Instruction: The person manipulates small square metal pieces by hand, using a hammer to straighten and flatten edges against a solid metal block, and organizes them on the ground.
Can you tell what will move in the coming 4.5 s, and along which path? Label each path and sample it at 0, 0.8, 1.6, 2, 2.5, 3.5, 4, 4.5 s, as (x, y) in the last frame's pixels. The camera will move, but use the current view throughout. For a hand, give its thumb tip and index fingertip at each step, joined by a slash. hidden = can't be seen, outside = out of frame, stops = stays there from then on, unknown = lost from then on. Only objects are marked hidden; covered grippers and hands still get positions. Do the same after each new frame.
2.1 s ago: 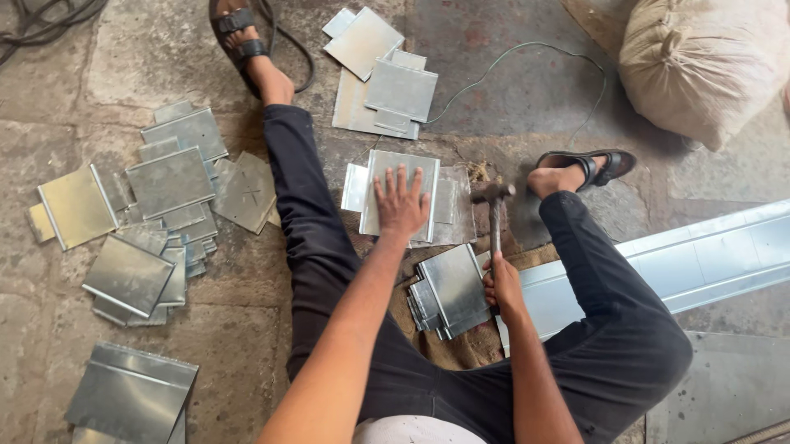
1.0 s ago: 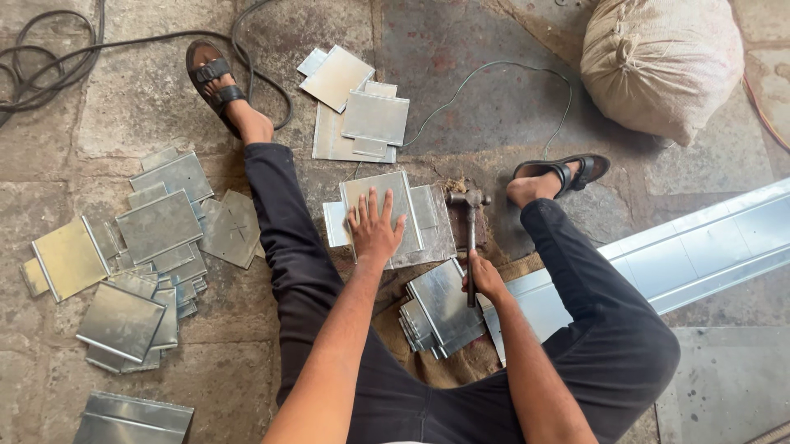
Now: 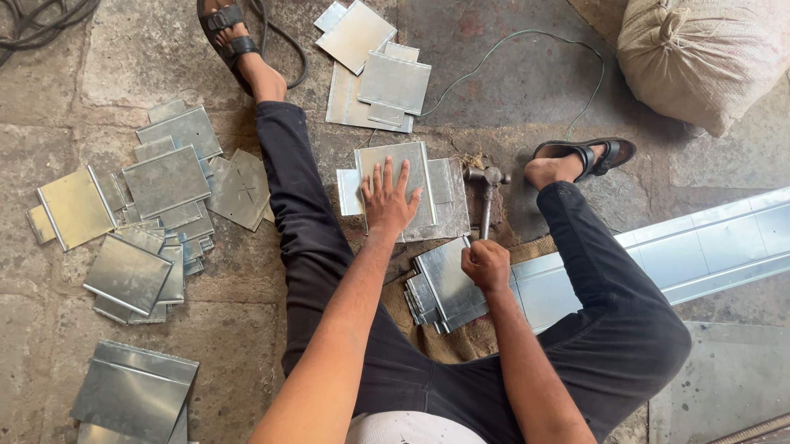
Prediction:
ball-peen hammer: (486, 213) (486, 213) (459, 229) (447, 229) (461, 243) (577, 305) (653, 289) (475, 246)
right hand: (467, 244)/(476, 254) (502, 227)/(504, 227) (457, 262)/(463, 269) (454, 255)/(454, 265) (469, 270)/(462, 281) (535, 302)/(531, 283) (613, 308)/(580, 288) (476, 276)/(475, 293)

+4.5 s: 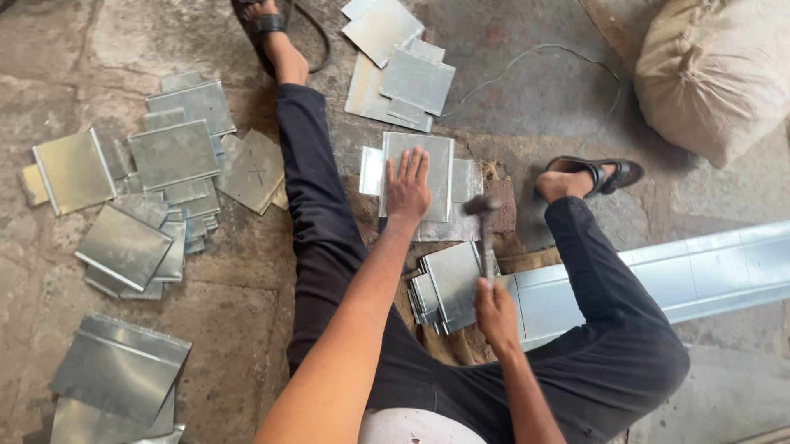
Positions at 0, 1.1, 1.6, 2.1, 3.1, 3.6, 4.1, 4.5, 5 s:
ball-peen hammer: (486, 252) (735, 392) (508, 240) (543, 277) (477, 242) (589, 338) (696, 330) (474, 242) (704, 385)
square metal piece with side tabs: (416, 178) (418, 188) (418, 188) (418, 197) (414, 195) (416, 199) (418, 206) stops
left hand: (422, 180)/(424, 150) (424, 190)/(426, 163) (421, 188)/(427, 161) (420, 198)/(425, 172) (420, 194)/(426, 173) (422, 196)/(427, 175) (425, 203)/(428, 183) (424, 201)/(423, 177) (424, 203)/(418, 175)
right hand: (484, 282)/(480, 298) (707, 393)/(646, 331) (510, 279)/(497, 299) (507, 293)/(498, 299) (483, 282)/(474, 301) (533, 301)/(521, 288) (648, 343)/(610, 305) (483, 271)/(479, 289) (651, 369)/(615, 316)

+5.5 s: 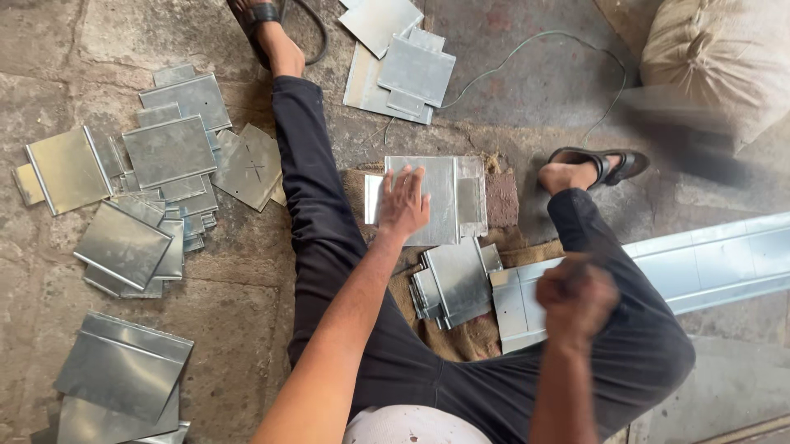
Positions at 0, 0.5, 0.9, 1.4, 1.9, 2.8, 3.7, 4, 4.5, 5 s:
ball-peen hammer: (630, 210) (475, 223) (730, 313) (491, 202) (533, 255) (473, 219) (492, 206) (556, 183) (488, 190) (480, 208)
square metal piece with side tabs: (421, 201) (422, 201) (421, 203) (422, 203) (421, 218) (421, 217) (422, 207) (424, 200) (425, 194) (426, 192)
left hand: (426, 198)/(419, 169) (427, 198)/(420, 171) (428, 202)/(427, 182) (428, 206)/(427, 188) (429, 218)/(426, 180) (435, 212)/(424, 177) (435, 200)/(424, 168) (436, 194)/(427, 162) (429, 188)/(427, 157) (433, 186)/(430, 157)
right hand: (591, 279)/(558, 274) (486, 252)/(478, 265) (692, 330)/(644, 278) (501, 242)/(490, 258) (514, 269)/(503, 278) (474, 250)/(474, 254) (503, 220)/(494, 226) (549, 224)/(525, 236) (491, 217)/(483, 233) (489, 229)/(482, 248)

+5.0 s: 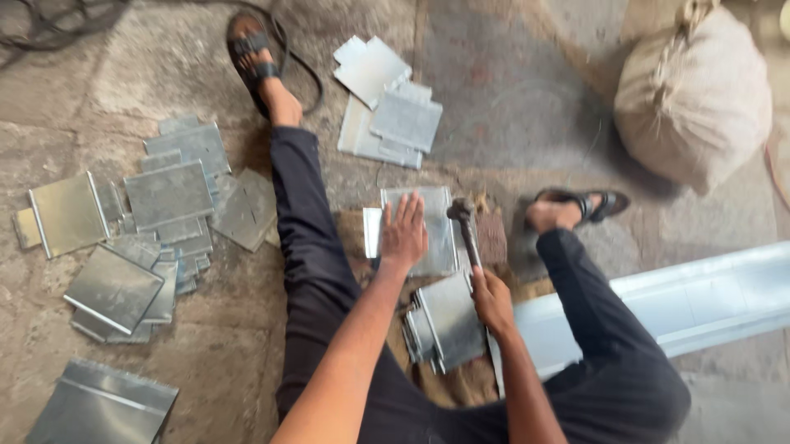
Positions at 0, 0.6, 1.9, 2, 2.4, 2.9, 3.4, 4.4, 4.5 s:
ball-peen hammer: (470, 247) (488, 247) (567, 340) (538, 312) (544, 298) (492, 302) (485, 297) (476, 285) (484, 276)
square metal piece with side tabs: (417, 232) (418, 231) (416, 232) (417, 231) (417, 231) (412, 237) (411, 244) (421, 197) (415, 203)
left hand: (424, 226)/(420, 198) (424, 225)/(420, 198) (422, 227)/(418, 200) (423, 227)/(418, 200) (423, 225)/(418, 198) (421, 234)/(415, 206) (359, 283)/(387, 265) (384, 161)/(378, 163) (370, 164)/(363, 164)
right hand: (480, 267)/(474, 286) (494, 279)/(484, 296) (544, 363)/(518, 347) (506, 337)/(492, 331) (534, 339)/(512, 345) (485, 326)/(490, 341) (472, 322)/(476, 332) (459, 300)/(462, 296) (464, 302)/(468, 298)

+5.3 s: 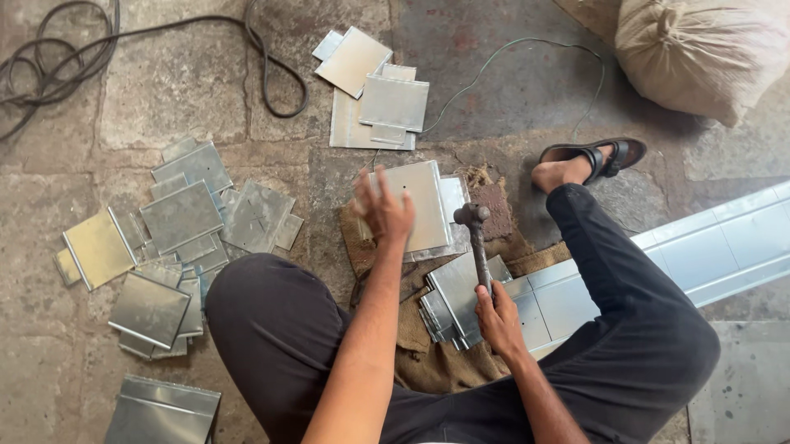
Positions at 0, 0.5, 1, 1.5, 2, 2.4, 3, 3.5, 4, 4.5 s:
ball-peen hammer: (480, 257) (470, 260) (683, 379) (612, 225) (505, 247) (548, 262) (486, 269) (715, 342) (589, 229) (494, 223)
square metal piece with side tabs: (409, 208) (414, 211) (417, 208) (417, 205) (417, 205) (417, 206) (418, 203) (423, 214) stops
left hand: (405, 194)/(378, 170) (420, 199)/(421, 177) (423, 198)/(424, 173) (422, 196)/(425, 173) (419, 194)/(420, 162) (419, 194)/(419, 163) (422, 192)/(411, 163) (423, 201)/(418, 179) (428, 201)/(422, 176) (427, 195)/(421, 172)
right hand: (481, 288)/(476, 296) (474, 283)/(477, 301) (642, 378)/(615, 315) (583, 283)/(554, 284) (508, 278)/(501, 297) (513, 298)/(505, 302) (492, 291)/(492, 308) (623, 335)/(593, 290) (572, 278)/(547, 286) (509, 256)/(499, 277)

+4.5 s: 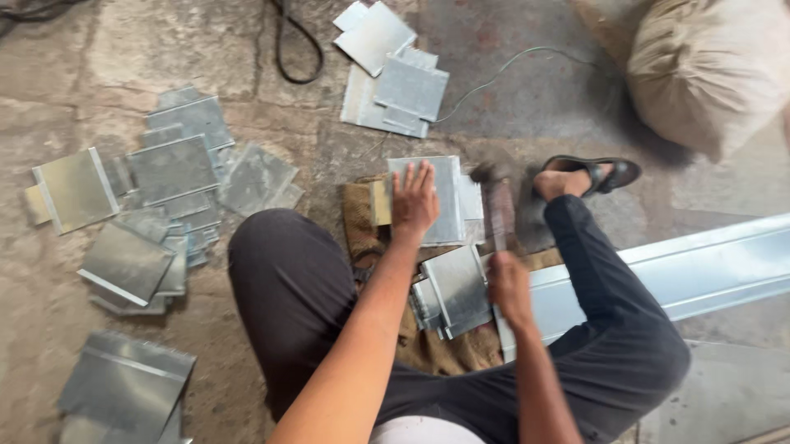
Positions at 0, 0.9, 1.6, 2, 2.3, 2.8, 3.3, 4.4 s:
ball-peen hammer: (497, 222) (682, 215) (673, 217) (481, 220) (646, 212) (518, 188) (495, 219) (502, 247)
square metal piece with side tabs: (425, 202) (425, 207) (427, 212) (427, 211) (427, 221) (429, 218) (427, 218) (401, 186)
left hand: (431, 186)/(429, 161) (435, 196)/(434, 170) (435, 203)/(431, 172) (435, 204)/(430, 172) (436, 212)/(432, 184) (439, 210)/(433, 181) (438, 212)/(437, 188) (379, 177)/(360, 184)
right hand: (508, 256)/(493, 275) (623, 271)/(588, 259) (619, 268)/(576, 257) (493, 236)/(486, 249) (596, 260)/(562, 250) (517, 225)/(500, 242) (498, 244)/(490, 262) (485, 269)/(490, 283)

